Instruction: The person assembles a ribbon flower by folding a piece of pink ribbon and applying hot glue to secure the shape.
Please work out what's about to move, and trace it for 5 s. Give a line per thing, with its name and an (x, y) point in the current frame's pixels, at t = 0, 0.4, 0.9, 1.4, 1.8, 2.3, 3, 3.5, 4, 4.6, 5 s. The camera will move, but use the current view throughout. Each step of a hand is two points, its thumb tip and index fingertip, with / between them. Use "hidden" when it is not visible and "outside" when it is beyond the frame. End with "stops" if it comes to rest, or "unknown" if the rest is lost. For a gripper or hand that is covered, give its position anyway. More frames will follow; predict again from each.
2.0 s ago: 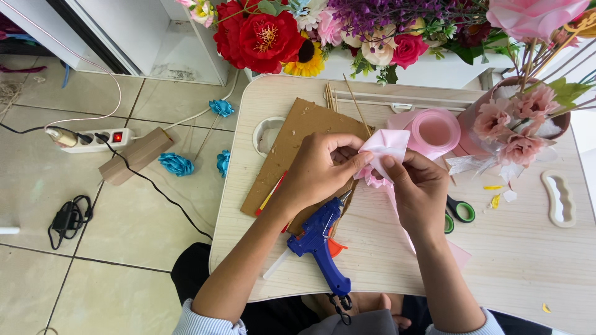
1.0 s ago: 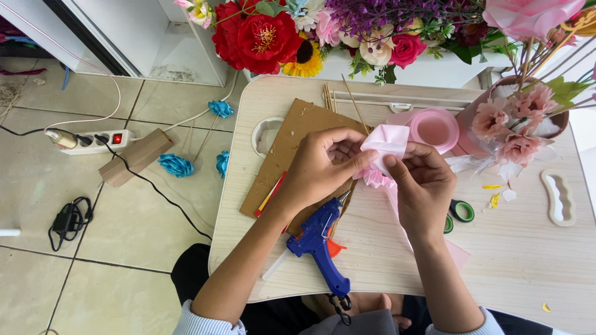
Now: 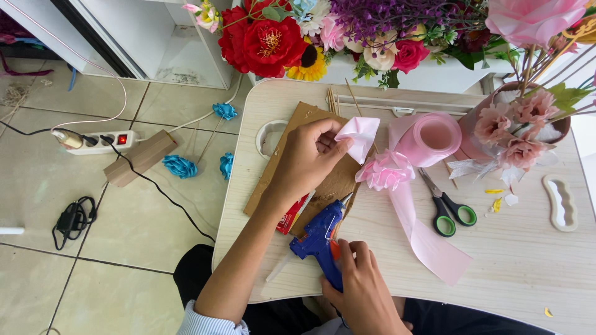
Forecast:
folded pink ribbon petal: (359, 136) (343, 145) (345, 174) (349, 179) (349, 180) (348, 178) (346, 176) (346, 148) (355, 135) (366, 139) (367, 140)
blue hot glue gun: (319, 241) (335, 245) (375, 245) (373, 243) (371, 242) (371, 241) (373, 239) (350, 238) (316, 239) stops
left hand: (352, 139)/(346, 145) (336, 148)/(327, 148) (340, 172)/(333, 175) (345, 177)/(338, 180) (343, 179)/(341, 181) (342, 178)/(340, 179) (342, 177)/(337, 179) (338, 149)/(332, 154) (347, 141)/(346, 138) (365, 151)/(361, 145) (369, 158)/(362, 145)
right hand: (326, 282)/(335, 244) (348, 284)/(350, 248) (362, 263)/(356, 254) (360, 260)/(354, 261) (358, 258)/(355, 263) (358, 257)/(355, 271) (359, 256)/(356, 270) (354, 267)/(355, 239) (360, 213)/(370, 185) (377, 162)/(375, 158) (374, 167)/(376, 156)

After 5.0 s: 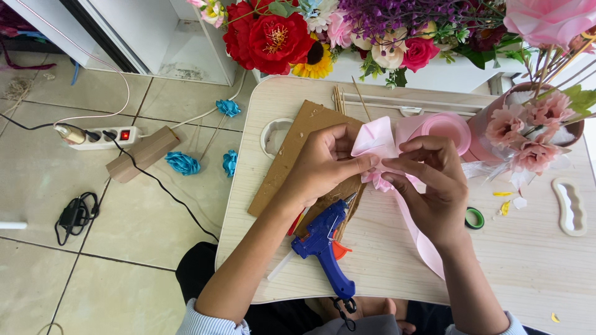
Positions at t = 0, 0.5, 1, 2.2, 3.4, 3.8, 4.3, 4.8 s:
folded pink ribbon petal: (376, 141) (376, 143) (386, 149) (387, 149) (390, 146) (388, 145) stops
left hand: (379, 159)/(371, 147) (382, 162)/(373, 152) (388, 167)/(379, 156) (385, 168)/(382, 163) (392, 161)/(383, 167) stops
right hand: (384, 170)/(386, 159) (389, 170)/(386, 167) (392, 165)/(406, 156) (392, 163)/(399, 151) (398, 161)/(400, 158) (398, 161)/(405, 150) stops

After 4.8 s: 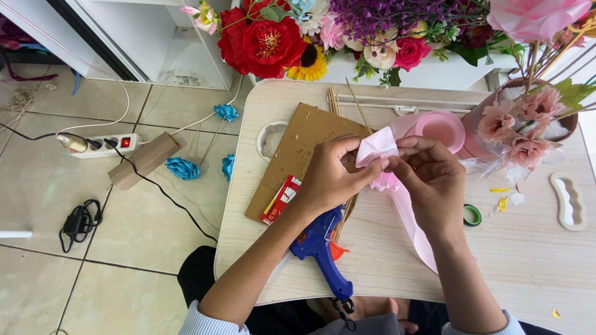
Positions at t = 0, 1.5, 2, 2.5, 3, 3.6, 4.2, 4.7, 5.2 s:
folded pink ribbon petal: (377, 149) (379, 154) (378, 160) (380, 157) (383, 152) (386, 151) (383, 150) (361, 125) (341, 123)
left hand: (384, 161)/(374, 165) (376, 148)/(377, 144) (380, 153)/(378, 147) (378, 149)/(376, 145) (372, 136)/(368, 137) (376, 158)/(370, 132) (373, 153)/(368, 136) (350, 132)/(345, 124) (331, 131)/(328, 134)
right hand: (388, 162)/(400, 146) (388, 161)/(400, 144) (381, 165)/(397, 142) (389, 163)/(398, 149) (398, 158)/(398, 154) (408, 159)/(410, 142) (391, 161)/(401, 153) (399, 162)/(414, 148) (331, 282)/(338, 251)

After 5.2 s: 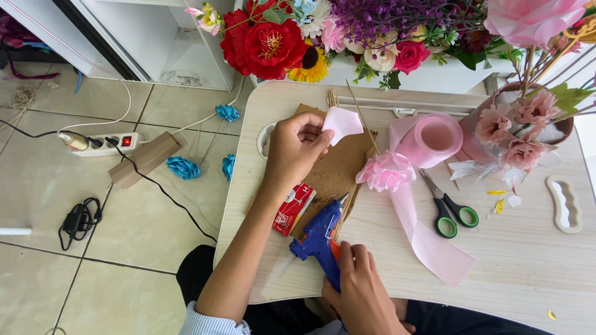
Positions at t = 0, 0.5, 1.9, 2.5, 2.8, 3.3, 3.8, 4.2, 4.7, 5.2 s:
folded pink ribbon petal: (342, 124) (341, 162) (345, 172) (346, 173) (346, 174) (345, 175) (347, 175) (345, 173) (347, 155) (357, 150)
blue hot glue gun: (319, 242) (369, 240) (368, 237) (367, 237) (367, 238) (365, 237) (366, 235) (365, 235) (342, 229) (320, 228)
left hand: (332, 132)/(329, 134) (330, 167)/(329, 168) (334, 178)/(333, 177) (336, 179)/(333, 179) (336, 180)/(334, 179) (336, 181)/(334, 179) (337, 180)/(335, 178) (336, 179)/(334, 178) (338, 153)/(336, 158) (347, 155)/(345, 152)
right hand: (330, 282)/(337, 251) (359, 276)/(349, 265) (355, 258)/(351, 255) (354, 259)/(350, 259) (354, 258)/(351, 257) (355, 259)/(350, 260) (355, 258)/(350, 259) (354, 256)/(350, 259) (338, 257)/(347, 239) (373, 192)/(377, 180)

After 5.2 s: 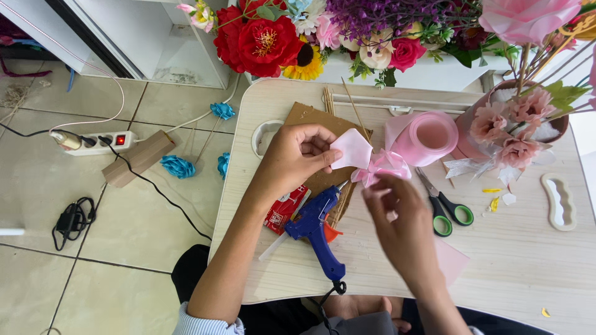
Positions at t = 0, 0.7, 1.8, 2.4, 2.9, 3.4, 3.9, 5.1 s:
left hand: (342, 155)/(339, 152) (345, 163)/(342, 157) (348, 160)/(348, 153) (348, 156)/(349, 150) (350, 153)/(352, 145) stops
right hand: (367, 191)/(372, 180) (360, 165)/(363, 162) (359, 164)/(363, 161) (360, 165)/(365, 160) (361, 162)/(367, 158) (365, 160)/(372, 152) stops

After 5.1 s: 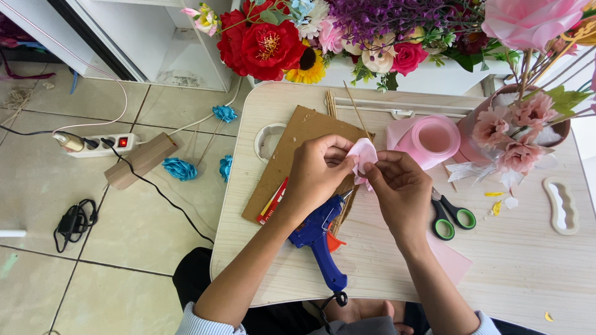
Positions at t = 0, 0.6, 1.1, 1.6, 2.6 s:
folded pink ribbon petal: (362, 154) (374, 153) (377, 155) (345, 132) (309, 120)
pink ribbon rose on a stick: (364, 182) (364, 182) (364, 182) (364, 182) (396, 149)
left hand: (355, 158)/(357, 149) (364, 167)/(362, 142) (369, 154)/(370, 145) (341, 144)/(349, 127) (308, 134)/(313, 121)
right hand: (365, 166)/(373, 157) (379, 158)/(384, 154) (381, 156)/(386, 153) (432, 162)/(412, 148) (383, 135)/(382, 131)

